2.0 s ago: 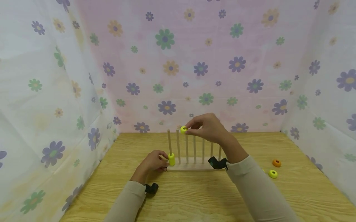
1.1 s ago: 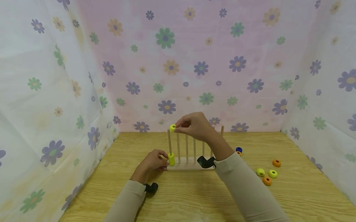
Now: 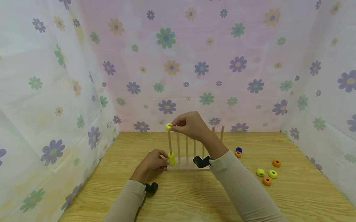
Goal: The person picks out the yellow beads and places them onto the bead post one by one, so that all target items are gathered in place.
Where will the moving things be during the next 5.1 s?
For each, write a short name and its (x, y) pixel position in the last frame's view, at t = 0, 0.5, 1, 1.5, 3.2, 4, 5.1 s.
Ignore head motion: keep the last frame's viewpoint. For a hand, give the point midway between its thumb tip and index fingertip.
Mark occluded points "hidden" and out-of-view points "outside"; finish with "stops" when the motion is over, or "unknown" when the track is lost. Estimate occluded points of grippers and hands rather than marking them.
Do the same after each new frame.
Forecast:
yellow bead: (169, 127) (169, 127) (169, 128) (171, 152) stops
right hand: (174, 129) (174, 130) (174, 131) (174, 130) (188, 132) (203, 141) (221, 151)

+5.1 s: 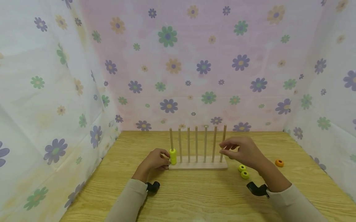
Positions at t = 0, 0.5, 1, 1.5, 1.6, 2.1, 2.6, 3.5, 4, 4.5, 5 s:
yellow bead: (242, 168) (242, 168) (242, 168) (242, 168) (242, 168) (242, 168) (242, 168) (241, 167) (239, 162) (238, 155) (235, 149)
right hand: (224, 150) (231, 155) (236, 163) (240, 166) (241, 166) (246, 167) (246, 167) (244, 168) (242, 163) (242, 156) (238, 151)

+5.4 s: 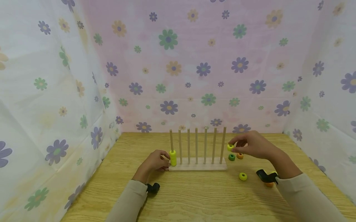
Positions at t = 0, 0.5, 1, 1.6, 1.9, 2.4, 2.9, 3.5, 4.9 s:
yellow bead: (230, 147) (226, 142) (221, 140) (217, 137) (213, 134) (205, 132) (199, 131) (191, 131) (172, 128)
right hand: (234, 149) (230, 144) (225, 142) (221, 138) (217, 137) (210, 134) (202, 133) (194, 133) (175, 130)

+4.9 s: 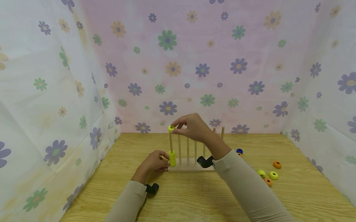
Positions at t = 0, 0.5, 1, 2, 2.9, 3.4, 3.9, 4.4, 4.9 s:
yellow bead: (171, 129) (170, 129) (169, 129) (170, 130) (172, 150) stops
right hand: (175, 130) (173, 130) (172, 130) (172, 132) (173, 132) (175, 131) (183, 129) (193, 129) (204, 133)

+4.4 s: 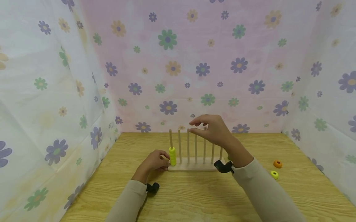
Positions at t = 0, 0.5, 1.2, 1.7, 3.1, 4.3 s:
right hand: (193, 129) (205, 132) (229, 139) (241, 145) (269, 167) (262, 170)

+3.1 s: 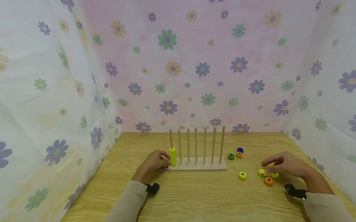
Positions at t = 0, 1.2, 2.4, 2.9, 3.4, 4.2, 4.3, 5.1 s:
yellow bead: (261, 173) (258, 169) (259, 169) (257, 164) (256, 156) (243, 141) (242, 139) (233, 130)
right hand: (270, 167) (262, 170) (263, 170) (261, 164) (259, 157) (247, 142) (245, 141) (237, 132)

